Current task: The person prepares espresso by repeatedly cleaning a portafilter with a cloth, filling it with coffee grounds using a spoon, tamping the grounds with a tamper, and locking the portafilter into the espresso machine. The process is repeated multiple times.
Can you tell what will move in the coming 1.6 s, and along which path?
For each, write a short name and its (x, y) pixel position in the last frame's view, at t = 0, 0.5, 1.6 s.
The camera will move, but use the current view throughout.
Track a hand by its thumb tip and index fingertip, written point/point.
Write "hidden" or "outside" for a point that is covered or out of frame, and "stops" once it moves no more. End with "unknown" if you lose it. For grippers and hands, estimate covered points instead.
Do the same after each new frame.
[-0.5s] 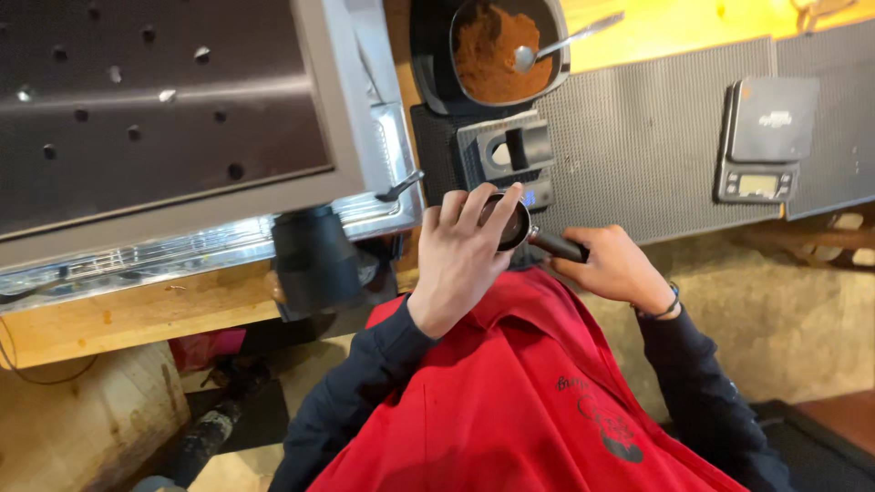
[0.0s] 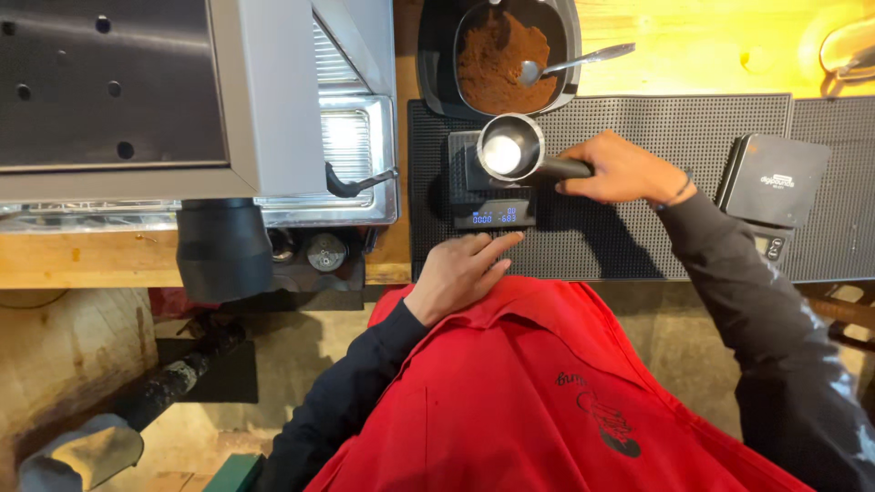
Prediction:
metal spoon: (571, 63) (571, 63) (557, 34)
left hand: (507, 260)/(520, 238) (508, 256)/(531, 217) (452, 74)/(441, 53)
right hand: (561, 186)/(573, 183) (567, 119)/(564, 95) (566, 21)/(559, 32)

